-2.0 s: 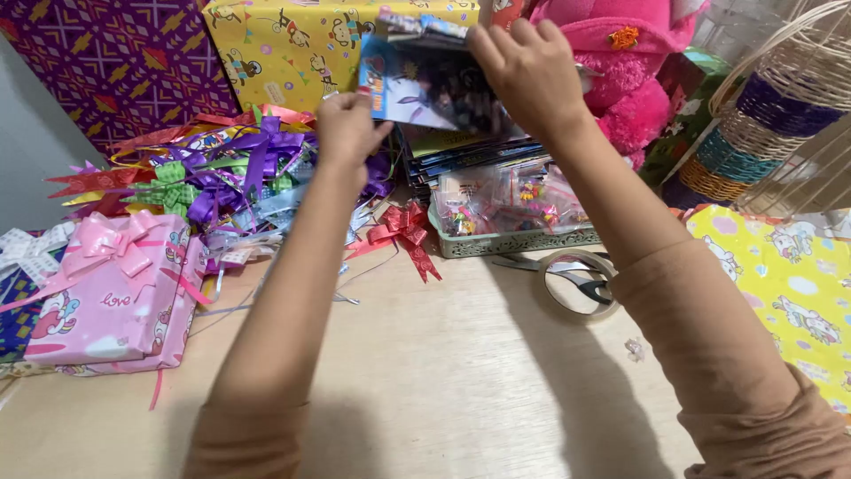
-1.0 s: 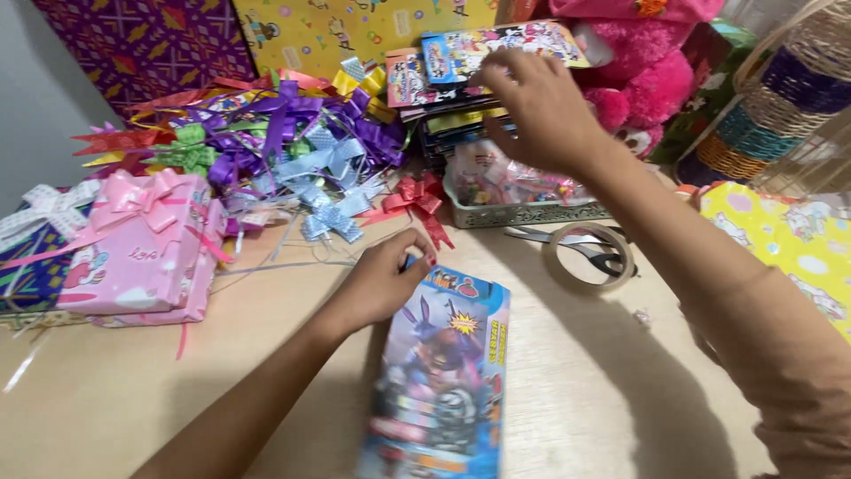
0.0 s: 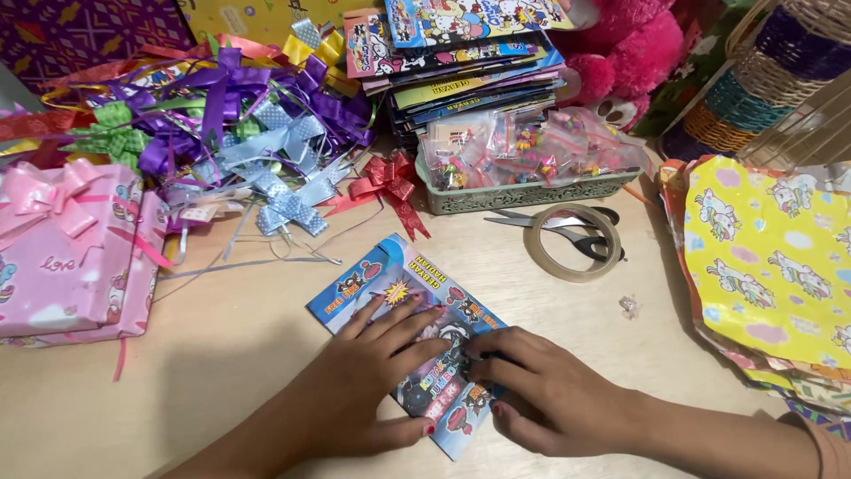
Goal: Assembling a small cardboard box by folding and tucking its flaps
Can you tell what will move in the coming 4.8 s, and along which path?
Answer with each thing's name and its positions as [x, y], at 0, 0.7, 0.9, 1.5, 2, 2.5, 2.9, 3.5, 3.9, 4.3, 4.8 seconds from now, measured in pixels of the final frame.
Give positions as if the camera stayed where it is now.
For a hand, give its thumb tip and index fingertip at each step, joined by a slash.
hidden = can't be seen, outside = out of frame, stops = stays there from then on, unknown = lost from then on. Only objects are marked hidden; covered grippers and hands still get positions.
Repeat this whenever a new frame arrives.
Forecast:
blue Free Fire cardboard box: [419, 343] [432, 332] [436, 332] [438, 329] [435, 335] [428, 345] [429, 346] stops
left hand: [427, 429]/[449, 348] [517, 446]/[520, 452] unknown
right hand: [495, 404]/[470, 379] [518, 375]/[473, 366] [509, 409]/[448, 412] [503, 392]/[467, 326] [508, 378]/[471, 356] [499, 396]/[479, 393] [485, 434]/[444, 423] [488, 440]/[441, 442] [485, 441]/[443, 444] [484, 437]/[434, 454] [484, 423]/[438, 428]

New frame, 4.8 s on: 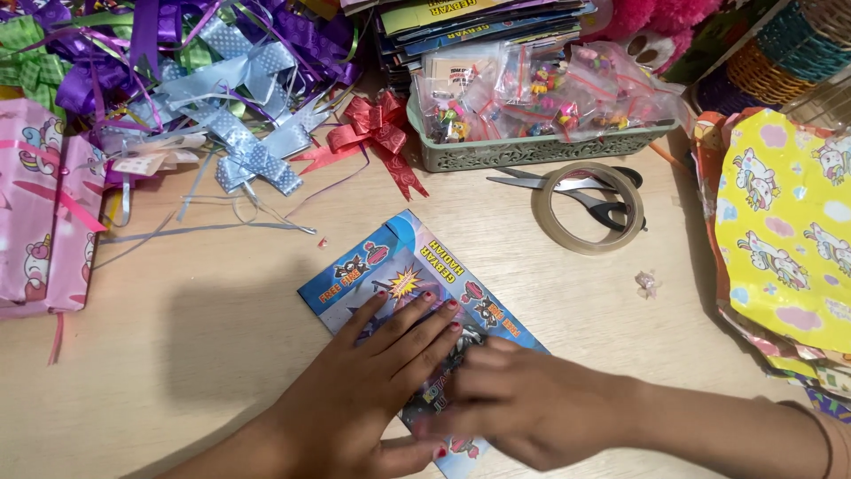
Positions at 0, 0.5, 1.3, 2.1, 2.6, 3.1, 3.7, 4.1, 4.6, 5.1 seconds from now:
left hand: [431, 446]/[461, 334] [440, 445]/[475, 408] [455, 414]/[475, 404] [458, 397]/[486, 391] [471, 391]/[471, 392] [449, 392]/[461, 393] [466, 392]/[467, 399] [450, 390]/[460, 403] [412, 398]/[411, 405] [474, 389]/[477, 392]
right hand: [481, 425]/[427, 429] [506, 329]/[476, 302] [499, 332]/[470, 306] [495, 336]/[464, 310] [494, 338]/[465, 307] [494, 338]/[463, 304] [489, 338]/[458, 305] [481, 351]/[448, 316] [490, 353]/[458, 329] [491, 410]/[487, 382]

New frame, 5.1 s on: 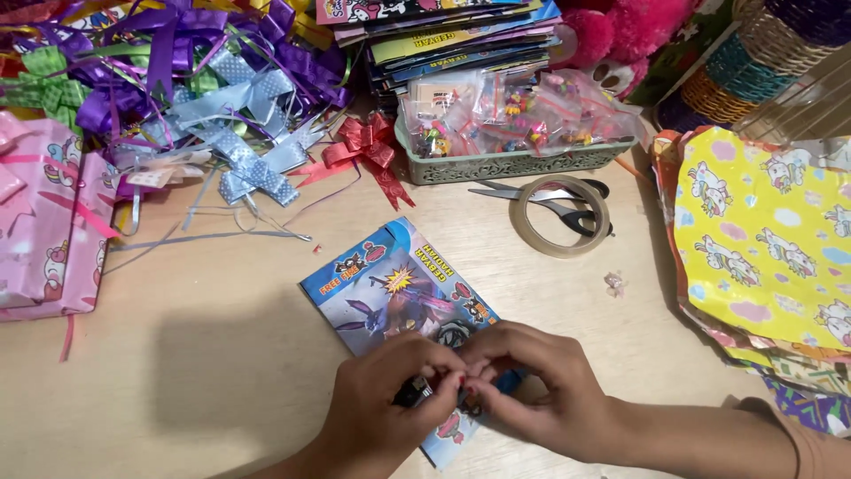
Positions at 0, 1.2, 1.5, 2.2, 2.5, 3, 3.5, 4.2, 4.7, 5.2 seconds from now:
blue Free Fire cardboard box: [416, 335] [417, 334] [412, 333] [395, 330] stops
left hand: [454, 373]/[456, 374] [449, 421]/[466, 351] [433, 464]/[470, 379] [447, 472]/[468, 339] [446, 471]/[467, 337] [447, 476]/[468, 341] [448, 475]/[468, 342] [437, 470]/[467, 348] [441, 462]/[475, 431] [441, 464]/[466, 416]
right hand: [468, 388]/[464, 364] [519, 296]/[554, 299] [524, 284]/[536, 279] [463, 434]/[444, 422] [448, 424]/[435, 418] [447, 434]/[434, 427] [463, 429]/[445, 421] [484, 424]/[451, 428] [493, 383]/[483, 405] [496, 366]/[481, 393]

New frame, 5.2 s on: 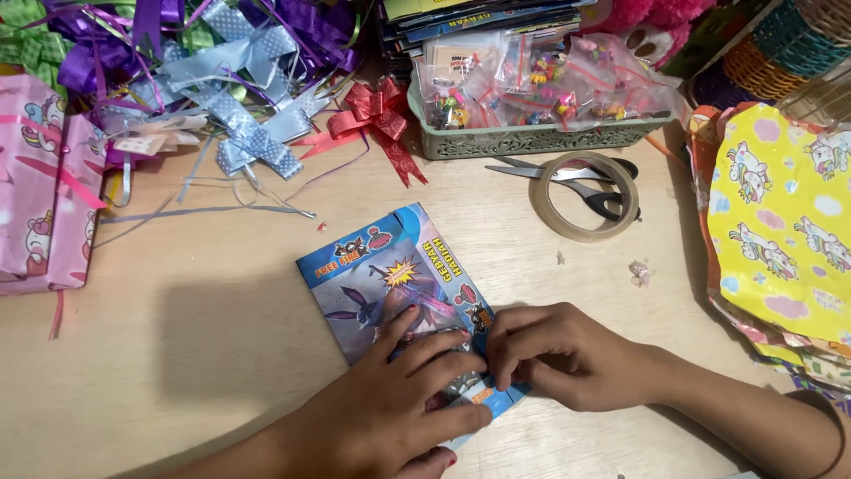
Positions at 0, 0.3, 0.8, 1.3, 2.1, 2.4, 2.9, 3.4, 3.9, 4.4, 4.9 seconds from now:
blue Free Fire cardboard box: [412, 323] [374, 374] [352, 403] [468, 415] [487, 434] [489, 435] [455, 399] [451, 330] [369, 343] [379, 347] [381, 353]
left hand: [453, 461]/[482, 413] [453, 472]/[466, 355] [448, 401]/[411, 282] [464, 416]/[447, 304] [471, 448]/[457, 361] [476, 462]/[459, 374] [460, 421]/[438, 298] [397, 379]/[472, 343] [370, 297]/[406, 224] [467, 423]/[488, 333] [467, 409]/[487, 331]
right hand: [516, 362]/[500, 391] [500, 382]/[475, 361] [479, 403]/[463, 332] [542, 377]/[502, 352] [488, 363]/[482, 370] [495, 366]/[497, 384] [514, 298]/[514, 311] [548, 280]/[533, 258] [506, 325]/[499, 313] [501, 338]/[507, 325] [507, 343]/[509, 340]

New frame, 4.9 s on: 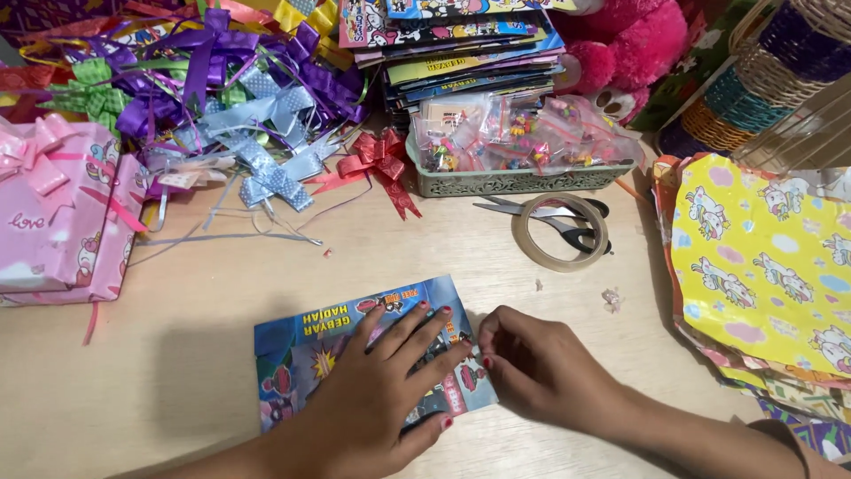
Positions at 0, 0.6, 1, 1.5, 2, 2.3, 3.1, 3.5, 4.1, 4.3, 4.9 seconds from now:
blue Free Fire cardboard box: [374, 366] [344, 358] [347, 358] [348, 354] [345, 355] [346, 355] [348, 356] [347, 355] [349, 356] [348, 356] [352, 364]
left hand: [449, 420]/[468, 348] [457, 437]/[441, 360] [457, 434]/[446, 320] [457, 448]/[448, 326] [456, 449]/[449, 326] [455, 426]/[451, 324] [460, 429]/[451, 325] [458, 428]/[448, 324] [459, 431]/[449, 323] [459, 430]/[448, 323] [458, 445]/[457, 337]
right hand: [486, 359]/[487, 356] [457, 416]/[469, 410] [460, 419]/[454, 404] [462, 421]/[462, 404] [458, 421]/[457, 405] [461, 414]/[448, 408] [461, 392]/[460, 392] [462, 369]/[463, 371] [469, 338]/[466, 344] [479, 308]/[474, 311] [616, 236]/[610, 232]

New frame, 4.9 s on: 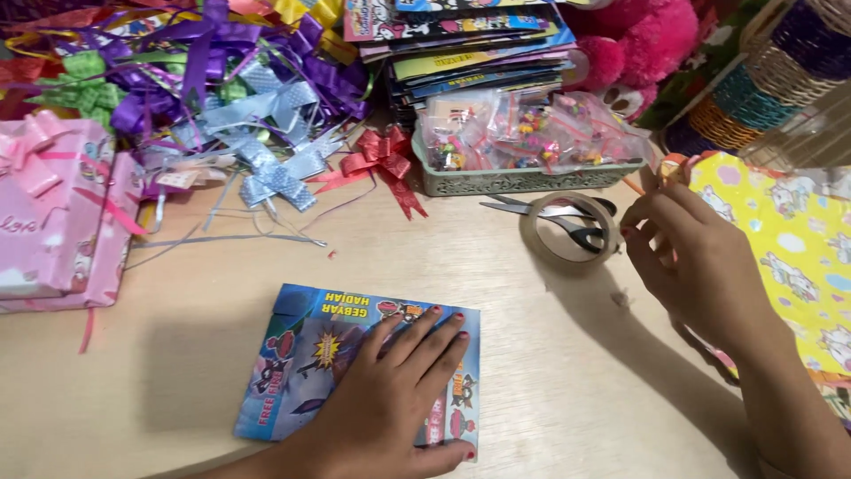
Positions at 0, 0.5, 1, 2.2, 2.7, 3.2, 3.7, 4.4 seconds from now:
blue Free Fire cardboard box: [362, 370] [365, 368] [364, 367] [342, 370] [346, 373] [352, 380] stops
crumpled wad of clear tape: [622, 299] hidden hidden hidden [526, 273] [507, 312] stops
left hand: [471, 452]/[469, 341] [469, 449]/[470, 342] [469, 449]/[473, 345] [449, 467]/[474, 325] outside/[472, 340] [462, 477]/[476, 364] [456, 470]/[471, 359] [457, 471]/[465, 353]
right hand: [629, 238]/[623, 234] [621, 307]/[632, 317] [594, 307]/[586, 307] [565, 289]/[547, 267] [530, 304]/[509, 291] [501, 350]/[505, 337] [502, 407]/[511, 409] [468, 406]/[447, 404]

